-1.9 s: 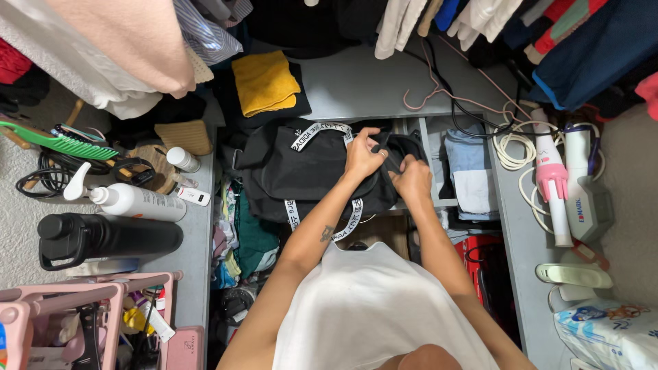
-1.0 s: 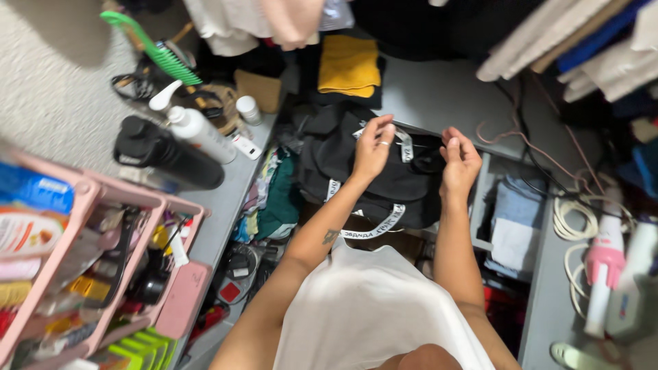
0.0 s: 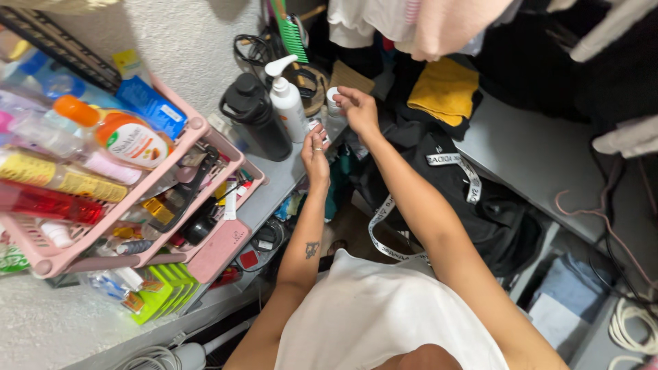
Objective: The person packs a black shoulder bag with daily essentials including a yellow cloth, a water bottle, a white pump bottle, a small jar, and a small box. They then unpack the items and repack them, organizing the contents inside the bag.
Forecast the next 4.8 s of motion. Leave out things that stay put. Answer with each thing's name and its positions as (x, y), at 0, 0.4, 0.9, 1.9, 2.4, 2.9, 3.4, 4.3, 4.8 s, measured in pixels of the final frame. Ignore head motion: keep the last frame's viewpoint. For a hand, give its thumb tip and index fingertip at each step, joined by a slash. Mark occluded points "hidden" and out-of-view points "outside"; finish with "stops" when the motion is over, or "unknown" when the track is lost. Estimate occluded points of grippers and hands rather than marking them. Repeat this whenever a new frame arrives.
black duffel bag: (452, 195) (452, 195) (452, 195) (452, 195) (465, 215) (460, 215) (455, 215) (440, 200) (440, 200)
black loop band: hidden (309, 79) (311, 74) (520, 162) hidden hidden hidden hidden hidden
left hand: (315, 135)/(320, 126) (300, 121)/(308, 111) (310, 109)/(311, 102) (494, 159)/(498, 159) (572, 249)/(565, 230) (557, 259)/(553, 247) (541, 259)/(537, 248) (518, 173)/(519, 148) (321, 81)/(320, 63)
right hand: (343, 99)/(340, 88) (320, 90)/(325, 70) (320, 79)/(322, 69) (541, 172)/(546, 164) (568, 261)/(578, 258) (564, 268)/(572, 261) (565, 271)/(572, 261) (544, 198)/(551, 188) (389, 81)/(382, 70)

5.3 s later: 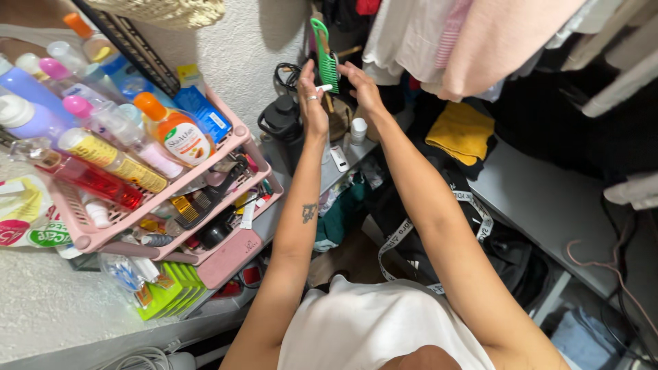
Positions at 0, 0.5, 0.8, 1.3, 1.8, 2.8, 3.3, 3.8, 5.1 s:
black duffel bag: (458, 234) (458, 234) (458, 234) (458, 234) (458, 234) (470, 245) (464, 242) (466, 239) (453, 233)
green comb: (325, 57) (330, 64) (333, 72) (370, 94) (529, 217) (538, 292) hidden hidden (510, 297)
left hand: (302, 79)/(308, 61) (308, 78)/(313, 62) (333, 82)/(320, 65) (382, 106)/(381, 96) (535, 217)/(551, 211) (550, 286)/(547, 265) (543, 288)/(549, 270) (554, 276)/(550, 263) (543, 254)/(552, 258)
right hand: (352, 70)/(339, 66) (342, 83)/(336, 75) (356, 89)/(348, 81) (401, 110)/(395, 106) (557, 225)/(590, 213) (563, 301)/(570, 304) (533, 305)/(533, 305) (581, 291)/(578, 286) (575, 260)/(577, 253)

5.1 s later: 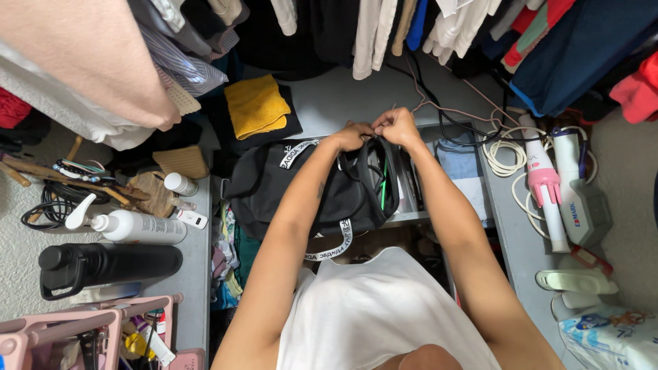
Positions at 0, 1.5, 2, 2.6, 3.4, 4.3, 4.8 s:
black duffel bag: (314, 188) (321, 184) (319, 185) (312, 187) (319, 187) (333, 183) (336, 183)
left hand: (367, 141)/(376, 136) (366, 142)/(376, 138) (383, 175)/(395, 164) (377, 170)/(385, 161) (265, 171)/(246, 158) (258, 160)/(240, 157) (331, 177)/(323, 167)
right hand: (378, 130)/(375, 124) (393, 172)/(391, 168) (403, 173)/(399, 171) (402, 201)/(394, 198) (370, 155)/(379, 145) (401, 148)/(404, 137) (379, 159)/(379, 146)

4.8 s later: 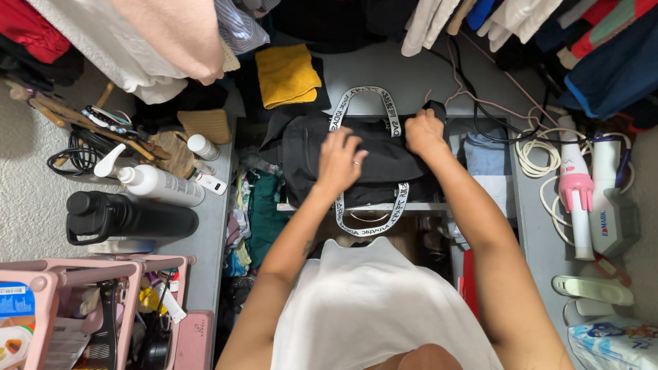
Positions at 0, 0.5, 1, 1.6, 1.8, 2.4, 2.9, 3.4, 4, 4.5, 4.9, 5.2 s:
left hand: (364, 153)/(359, 141) (427, 145)/(423, 136) (425, 139)/(431, 131) (422, 165)/(426, 161) (417, 183)/(425, 181) (428, 178)/(426, 173) (428, 179)/(424, 178) (384, 187)/(382, 189) (334, 180)/(329, 181) stops
right hand: (411, 142)/(412, 129) (431, 137)/(428, 133) (425, 133)/(440, 112) (421, 132)/(440, 121) (422, 132)/(441, 121) (435, 176)/(429, 163) (438, 169)/(435, 166) (445, 163)/(447, 162) (364, 186)/(364, 178) (345, 183)/(349, 179) stops

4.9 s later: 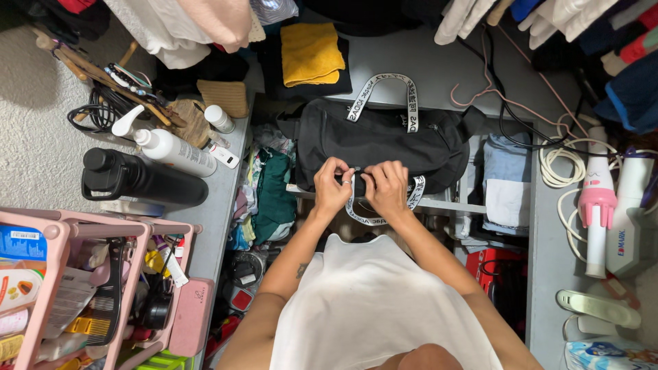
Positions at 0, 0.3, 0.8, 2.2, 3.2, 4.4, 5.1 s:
left hand: (350, 168)/(344, 168) (353, 170)/(345, 170) (310, 148)/(315, 143) (327, 127)/(337, 123) (352, 106)/(355, 83) (291, 53)/(266, 39) (297, 47)/(285, 47)
right hand: (364, 174)/(367, 170) (362, 175)/(366, 170) (363, 179)/(366, 180) (444, 149)/(430, 138) (427, 139)/(433, 101) (375, 30)/(369, 41) (328, 40)/(346, 49)

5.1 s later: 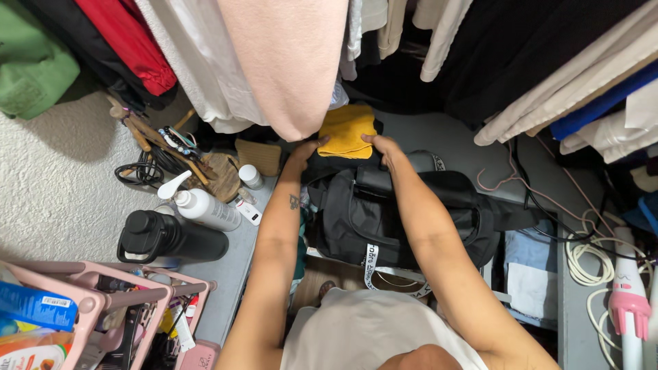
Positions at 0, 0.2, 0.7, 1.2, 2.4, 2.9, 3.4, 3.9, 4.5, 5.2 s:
yellow cloth: (347, 132) (350, 123) (384, 111) (430, 162) (419, 217) (402, 226) (387, 231) (392, 237) (394, 243) (374, 261)
folded black garment: (344, 162) (347, 160) (385, 173) (466, 284) (437, 287) (424, 289) (430, 302) hidden hidden hidden
left hand: (330, 136)/(318, 131) (331, 133)/(318, 125) (351, 124)/(343, 109) (388, 177)/(387, 162) (383, 212)/(383, 213) (392, 251)/(372, 220) (399, 275)/(390, 259) (388, 249)/(390, 229) (392, 245)/(392, 213) (234, 285)/(188, 295)
right hand: (360, 134)/(374, 139) (366, 132)/(379, 139) (404, 126)/(397, 119) (457, 171)/(452, 158) (437, 221)/(423, 217) (413, 223)/(401, 216) (400, 235)/(394, 224) (409, 242)/(417, 218) (394, 248)/(399, 218) (289, 242)/(284, 222)

